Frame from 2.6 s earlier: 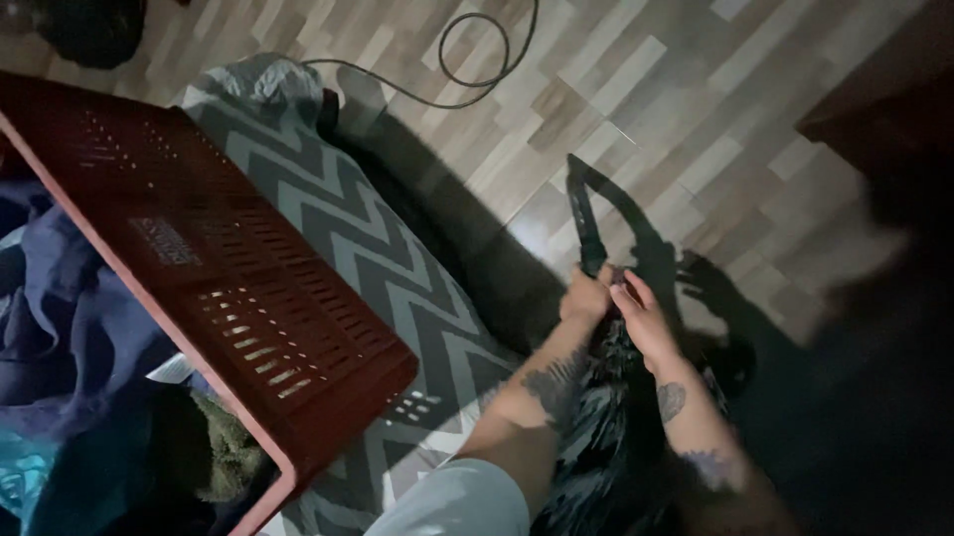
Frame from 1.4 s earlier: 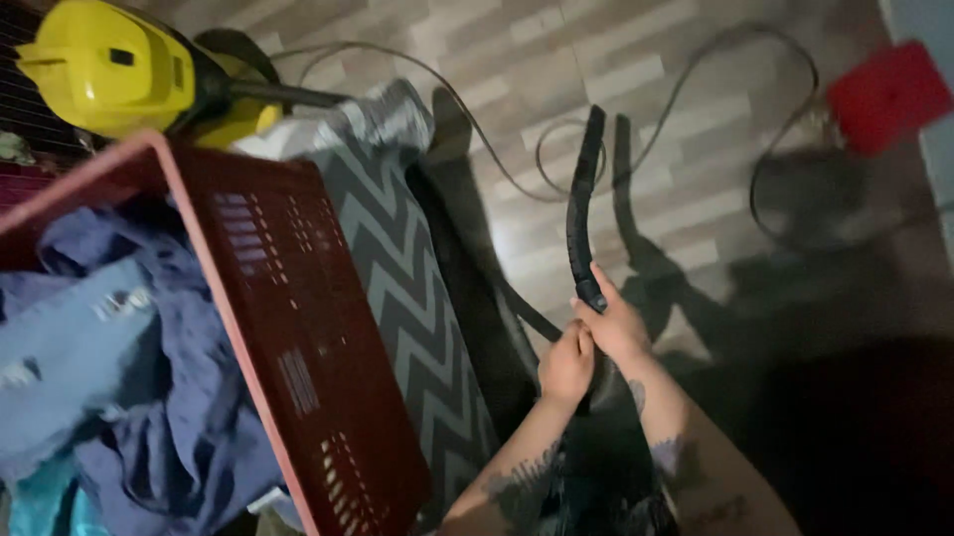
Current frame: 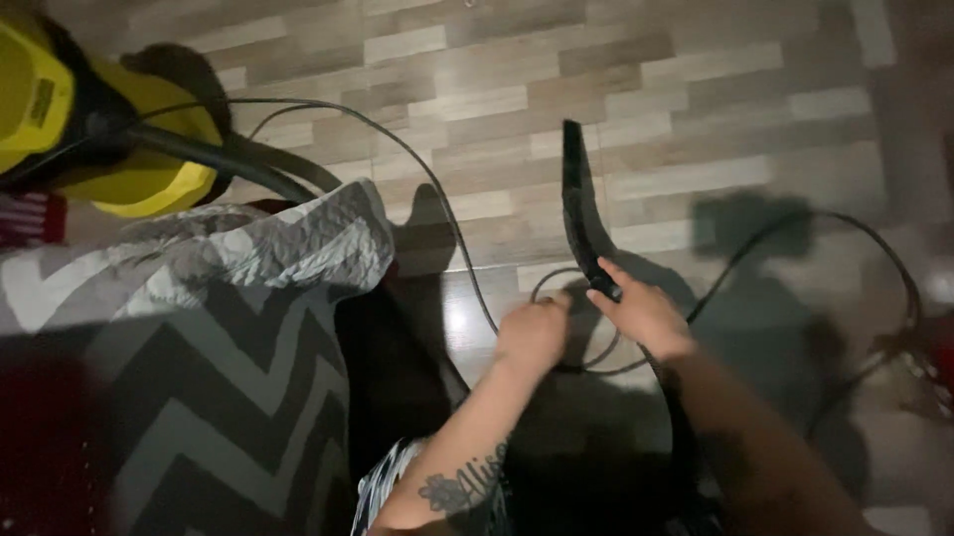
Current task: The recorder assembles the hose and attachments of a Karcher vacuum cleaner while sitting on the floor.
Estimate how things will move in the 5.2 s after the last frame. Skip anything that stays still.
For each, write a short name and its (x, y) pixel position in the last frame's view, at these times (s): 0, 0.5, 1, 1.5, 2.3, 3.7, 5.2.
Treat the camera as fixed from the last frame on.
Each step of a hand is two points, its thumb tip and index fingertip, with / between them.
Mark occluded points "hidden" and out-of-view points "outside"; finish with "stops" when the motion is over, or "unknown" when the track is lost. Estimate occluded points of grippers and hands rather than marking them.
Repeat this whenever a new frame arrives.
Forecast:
black vacuum hose with handle and crevice nozzle: (590, 265) (508, 217) (491, 158) (482, 131) (533, 161) (620, 306) (624, 294)
left hand: (551, 319)/(553, 307) (509, 290)/(509, 284) (495, 280)/(500, 272) (487, 281)/(492, 269) (502, 281)/(506, 274) (528, 311)/(529, 312) (527, 317)/(528, 314)
right hand: (592, 299)/(603, 261) (517, 247)/(520, 209) (498, 191)/(503, 153) (490, 163)/(497, 128) (534, 180)/(548, 147) (653, 353)/(647, 312) (644, 327)/(642, 285)

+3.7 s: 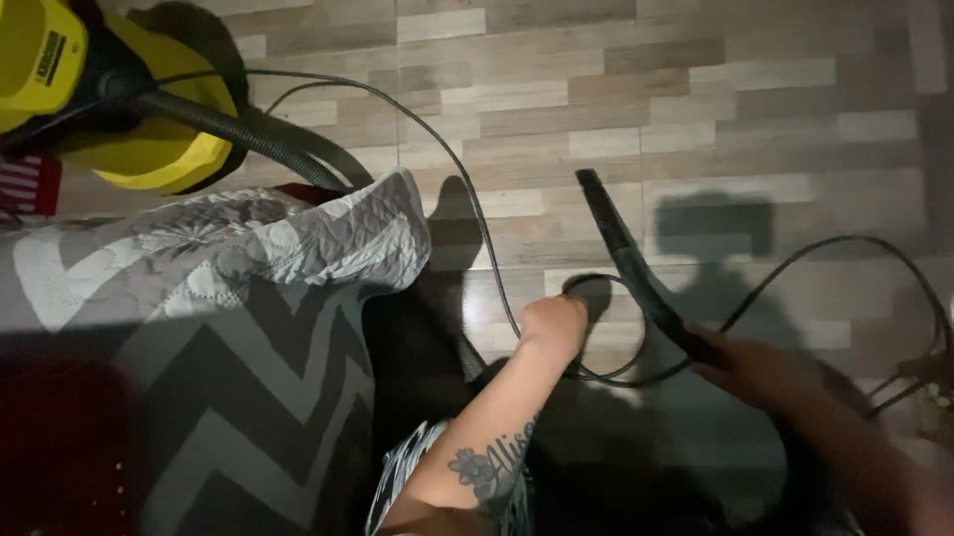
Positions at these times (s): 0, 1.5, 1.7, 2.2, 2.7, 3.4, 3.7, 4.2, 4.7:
black vacuum hose with handle and crevice nozzle: (665, 319) (668, 305) (676, 348) (618, 378) (607, 347) (597, 351) (615, 367) (639, 364) (635, 426)
left hand: (570, 318)/(569, 318) (567, 323)/(566, 320) (566, 327)/(561, 332) (525, 377)/(522, 378) (533, 364)/(532, 359) (532, 356)/(532, 355) (532, 361)/(532, 359) (547, 360)/(546, 352) (625, 354)/(597, 316)
right hand: (700, 370)/(693, 326) (689, 342)/(687, 297) (703, 386)/(690, 338) (680, 427)/(653, 388) (642, 388)/(625, 344) (631, 391)/(610, 351) (655, 410)/(636, 374) (668, 417)/(659, 368) (646, 477)/(650, 424)

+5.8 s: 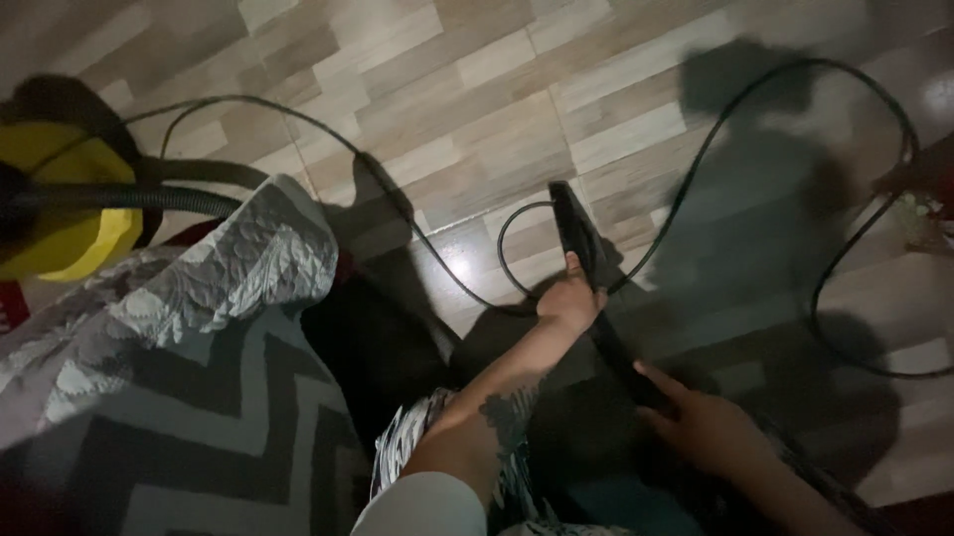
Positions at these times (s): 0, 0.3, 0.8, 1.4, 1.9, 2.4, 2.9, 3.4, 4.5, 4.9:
black vacuum hose with handle and crevice nozzle: (622, 363) (623, 336) (589, 178) (596, 76) (457, 43) outside outside (422, 31) (383, 62) (434, 56)
left hand: (603, 292)/(563, 252) (612, 258)/(578, 218) (607, 353)/(628, 339) (572, 280)/(571, 268) (479, 126)/(488, 106) (464, 58)/(469, 63) (406, 76)/(411, 82) (416, 82)/(424, 91) (377, 101)/(377, 95) (409, 90)/(392, 44)
right hand: (641, 414)/(639, 361) (634, 386)/(641, 341) (599, 213)/(603, 171) (619, 113)/(614, 73) (487, 79)/(476, 42) outside outside (450, 50)/(434, 19) (421, 77)/(395, 52) (463, 73)/(432, 52)

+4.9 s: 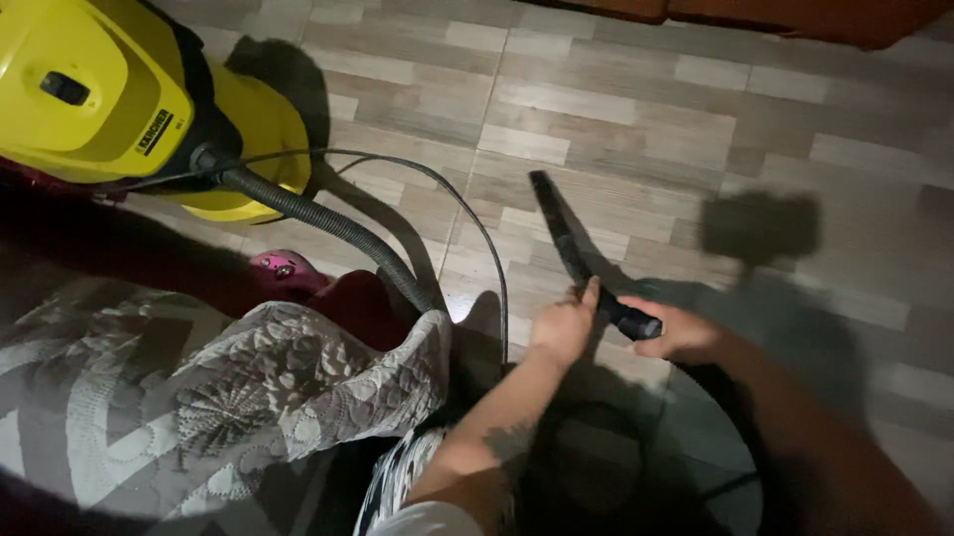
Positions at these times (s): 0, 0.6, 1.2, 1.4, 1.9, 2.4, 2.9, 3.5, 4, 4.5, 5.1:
black vacuum hose with handle and crevice nozzle: (617, 311) (537, 250) (563, 256) (596, 266) (672, 263) (654, 218) (552, 206) (735, 262) (840, 305) (830, 311) (781, 217)
left hand: (578, 315)/(590, 274) (535, 251)/(532, 241) (522, 280)/(519, 243) (527, 285)/(526, 245) (550, 293)/(556, 255) (547, 298)/(553, 261) (532, 294)/(538, 253) (559, 299)/(569, 266) (572, 306)/(585, 271) (579, 315)/(594, 281) (564, 315)/(579, 282)
right hand: (635, 351)/(616, 303) (579, 276)/(555, 243) (604, 285)/(581, 250) (647, 295)/(617, 257) (717, 300)/(694, 249) (701, 254)/(668, 214) (595, 235)/(565, 194) (778, 302)/(764, 260) (930, 403)/(919, 343) (815, 352)/(843, 303) (754, 256)/(800, 198)

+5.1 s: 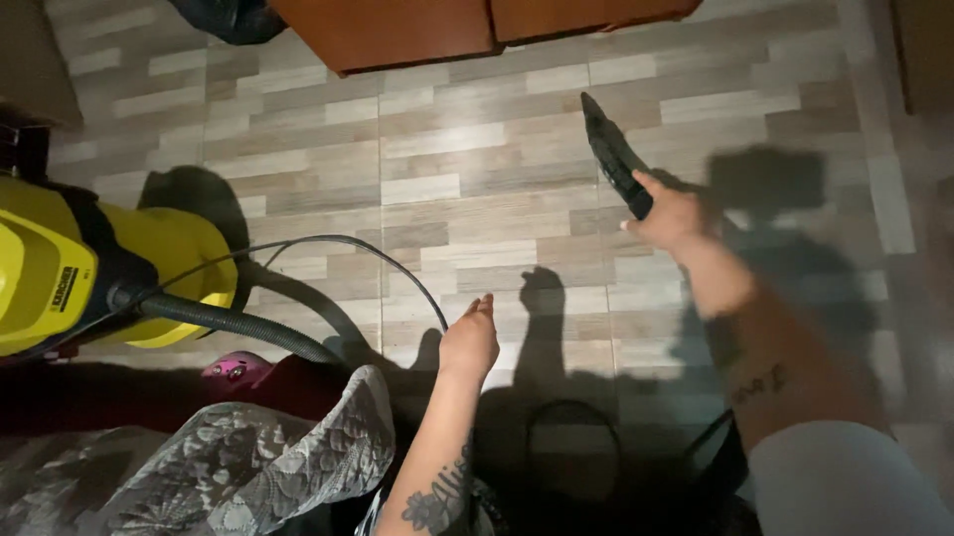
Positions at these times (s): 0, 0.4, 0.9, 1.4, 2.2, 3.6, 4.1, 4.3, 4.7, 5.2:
black vacuum hose with handle and crevice nozzle: (626, 185) (546, 193) (532, 164) (528, 164) (475, 275) (272, 49) outside outside (506, 187) (475, 289)
left hand: (478, 328)/(485, 295) (464, 331)/(472, 293) (462, 330)/(471, 290) (457, 327)/(465, 289) (504, 347)/(497, 345) (462, 367)/(441, 325) (688, 296)/(635, 266) (769, 399)/(714, 376) outside (775, 391)/(777, 393)
right hand: (618, 225)/(636, 164) (580, 229)/(569, 191) (545, 204)/(571, 171) (542, 200)/(559, 167) (510, 293)/(496, 252) (245, 112)/(276, 57) outside outside (571, 183)/(532, 163) (494, 272)/(442, 277)

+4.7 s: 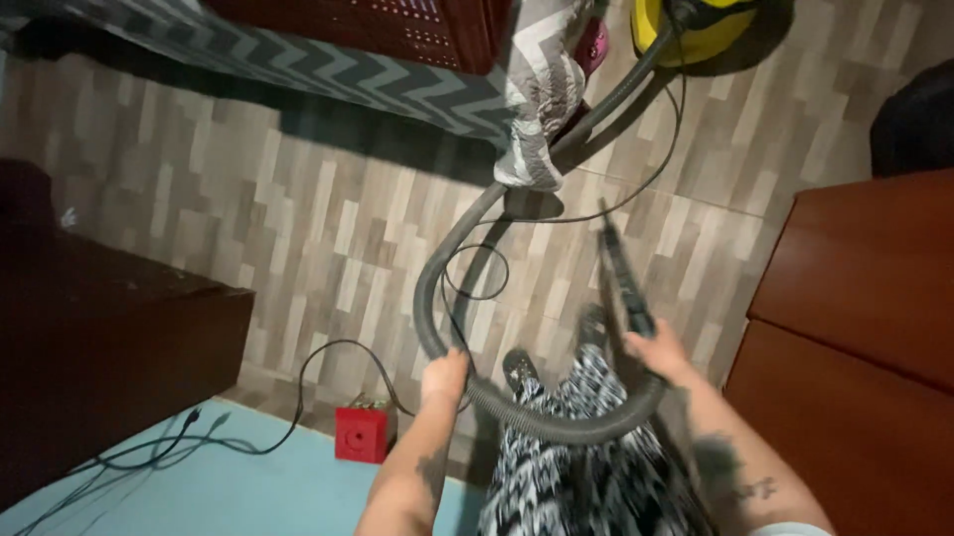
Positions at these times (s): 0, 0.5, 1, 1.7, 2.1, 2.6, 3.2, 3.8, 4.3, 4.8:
black vacuum hose with handle and crevice nozzle: (635, 310) (593, 262) (593, 258) (598, 285) (582, 298) (576, 291) (603, 248) (637, 243) (669, 250) (703, 276)
left hand: (458, 363)/(459, 366) (506, 371)/(504, 372) (535, 364)/(533, 368) (564, 363)/(566, 360) (579, 395)/(593, 389) (559, 379)/(569, 368) (581, 376)/(588, 362) (606, 365)/(614, 351) (624, 363)/(630, 355) (639, 365)/(647, 357)
right hand: (625, 335)/(641, 321) (600, 281)/(607, 251) (602, 280)/(608, 249) (598, 299)/(609, 270) (593, 322)/(592, 288) (585, 314)/(587, 283) (611, 276)/(617, 247) (646, 269)/(648, 238) (683, 278)/(682, 248) (702, 296)/(713, 262)

